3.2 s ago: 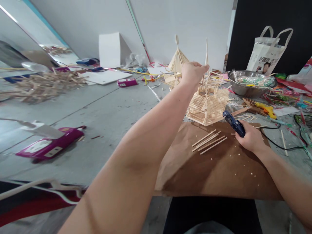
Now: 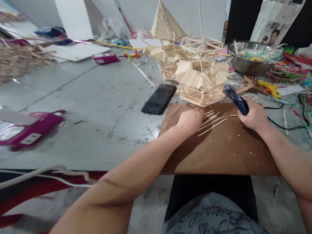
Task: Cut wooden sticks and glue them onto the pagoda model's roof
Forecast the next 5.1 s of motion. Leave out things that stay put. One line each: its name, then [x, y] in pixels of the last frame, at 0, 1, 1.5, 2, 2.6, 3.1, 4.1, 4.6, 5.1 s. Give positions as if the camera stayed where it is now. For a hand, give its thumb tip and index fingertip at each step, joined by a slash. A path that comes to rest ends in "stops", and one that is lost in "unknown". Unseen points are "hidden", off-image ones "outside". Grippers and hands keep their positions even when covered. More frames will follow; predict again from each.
blue cutting pliers: [237, 100] [228, 109] stops
thin wooden stick: [206, 118] [217, 114] [216, 115] [217, 116] [217, 115] stops
left hand: [204, 116]/[201, 118] [216, 118]/[218, 120] [218, 119]/[217, 121] [218, 119]/[218, 122] [217, 119]/[217, 123] [216, 120]/[215, 124] [219, 118]/[217, 124] stops
right hand: [239, 111]/[238, 100] [232, 120]/[230, 105] [231, 121]/[230, 107] [231, 121]/[229, 107] [231, 122]/[230, 109] [232, 122]/[231, 112] [233, 120]/[232, 110] [234, 117]/[234, 113] [232, 120]/[231, 107]

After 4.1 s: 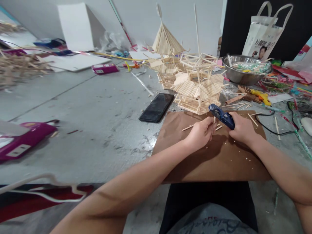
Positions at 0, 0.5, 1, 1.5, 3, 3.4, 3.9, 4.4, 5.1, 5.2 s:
blue cutting pliers: [222, 116] [223, 114] [222, 116] [221, 117] [221, 118] [220, 118] [221, 117] [222, 116] [230, 108] [230, 108]
thin wooden stick: [214, 122] [215, 119] [213, 121] [214, 122] [214, 123] [214, 123] [215, 123] [216, 122] [204, 120] [204, 121]
left hand: [216, 125]/[214, 131] [216, 125]/[215, 130] [215, 125]/[213, 130] [215, 126]/[214, 130] [215, 126]/[213, 132] [216, 126]/[214, 132] [217, 126]/[215, 130] [218, 127]/[216, 131] [199, 122]/[198, 123] [200, 122]/[199, 122]
right hand: [229, 127]/[227, 117] [229, 124]/[230, 120] [228, 126]/[227, 115] [227, 127]/[227, 116] [228, 129]/[228, 120] [228, 128]/[228, 121] [230, 128]/[229, 121] [231, 128]/[230, 120] [233, 119]/[236, 111] [233, 119]/[236, 111]

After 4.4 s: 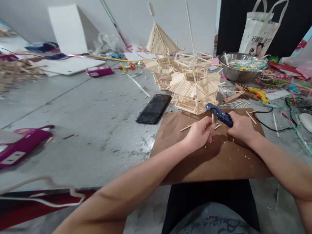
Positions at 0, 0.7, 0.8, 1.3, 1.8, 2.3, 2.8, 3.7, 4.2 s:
blue cutting pliers: [220, 115] [228, 106] [228, 106] [227, 107] [227, 107] [226, 110] [219, 117] stops
thin wooden stick: [213, 121] [201, 120] [201, 120] [191, 123] stops
thin wooden stick: hidden [199, 130] [199, 130] [206, 124] [208, 118] [207, 117] [212, 125] stops
left hand: [215, 126]/[214, 130] [197, 122]/[196, 123] [197, 122]/[197, 122] [204, 126]/[201, 127] [202, 123]/[202, 123] [208, 122]/[208, 124] [213, 127]/[212, 130] stops
right hand: [229, 126]/[228, 119] [231, 117]/[234, 110] [231, 117]/[233, 109] [231, 118]/[233, 109] [230, 119]/[232, 109] [229, 119]/[230, 109] [225, 125]/[225, 113] [225, 126]/[225, 115] [225, 126]/[225, 119]

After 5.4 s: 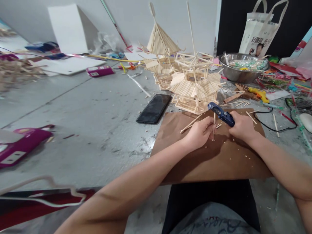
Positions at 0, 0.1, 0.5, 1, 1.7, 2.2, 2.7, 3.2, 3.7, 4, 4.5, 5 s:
blue cutting pliers: [222, 114] [228, 107] [227, 111] [221, 116] [220, 117] [221, 117] [220, 118] [233, 104] [232, 104] [231, 105] [228, 106] [228, 107]
thin wooden stick: [214, 124] [214, 121] [213, 121] [213, 124] [213, 124] [213, 124] [214, 124] [212, 118] [203, 120] [204, 120] hidden hidden
thin wooden stick: [203, 131] [203, 131] [203, 131] [203, 131] [203, 131] [203, 131] [203, 131] [203, 131] [203, 131] [203, 131] [207, 125] [205, 125]
left hand: [215, 126]/[215, 131] [215, 126]/[215, 130] [214, 125]/[214, 127] [214, 126]/[214, 130] [213, 125]/[214, 129] [214, 125]/[214, 130] [214, 126]/[215, 131] [210, 123]/[213, 124] [197, 123]/[194, 126] [202, 124]/[199, 124] [204, 127]/[202, 129] [198, 127]/[198, 127]
right hand: [228, 124]/[229, 119] [230, 118]/[232, 109] [231, 121]/[229, 110] [227, 127]/[224, 115] [226, 126]/[224, 115] [226, 127]/[223, 115] [226, 127]/[225, 120] [233, 115]/[236, 111] [236, 115]/[237, 107] [235, 115]/[236, 107] [233, 116]/[234, 107] [231, 118]/[233, 105]

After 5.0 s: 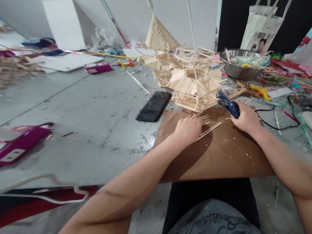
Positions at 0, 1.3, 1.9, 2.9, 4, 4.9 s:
blue cutting pliers: [229, 105] [220, 115] [220, 116] [249, 102] [219, 117] [219, 117]
thin wooden stick: [206, 124] [211, 123] [211, 126] [211, 120] [214, 125] [214, 128]
left hand: [199, 126]/[199, 125] [212, 122]/[213, 123] [213, 122]/[213, 124] [213, 120]/[211, 121] [207, 126]/[213, 127] [213, 123]/[214, 124]
right hand: [232, 116]/[234, 103] [226, 125]/[224, 110] [225, 125]/[224, 112] [251, 101]/[237, 103] [225, 126]/[223, 112] [225, 126]/[224, 114]

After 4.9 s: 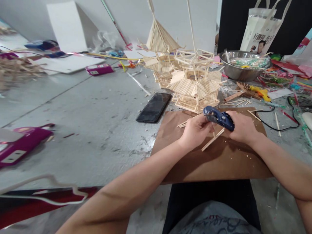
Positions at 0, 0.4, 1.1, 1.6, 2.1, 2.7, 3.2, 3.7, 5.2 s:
blue cutting pliers: [219, 118] [219, 118] [218, 118] [217, 116] [217, 116] [230, 103] [230, 103] [229, 104] [221, 116]
thin wooden stick: [214, 129] [213, 128] [212, 128] [213, 126] [213, 127] [206, 123] [205, 117] [196, 124] [196, 124]
thin wooden stick: [213, 139] [213, 139] [213, 139] [213, 139] [213, 139] [213, 139] [213, 139] [224, 139] [211, 120]
left hand: [213, 124]/[214, 125] [213, 123]/[213, 125] [213, 122]/[211, 124] [212, 121]/[212, 123] [213, 122]/[212, 124] [212, 115]/[212, 119] [202, 119]/[202, 121] [224, 141]/[216, 138] [211, 122]/[212, 126]
right hand: [225, 127]/[224, 115] [226, 128]/[225, 118] [226, 127]/[225, 120] [224, 125]/[223, 114] [225, 125]/[225, 118] [232, 114]/[235, 103] [233, 114]/[234, 103] [232, 115]/[233, 104] [227, 125]/[225, 110]

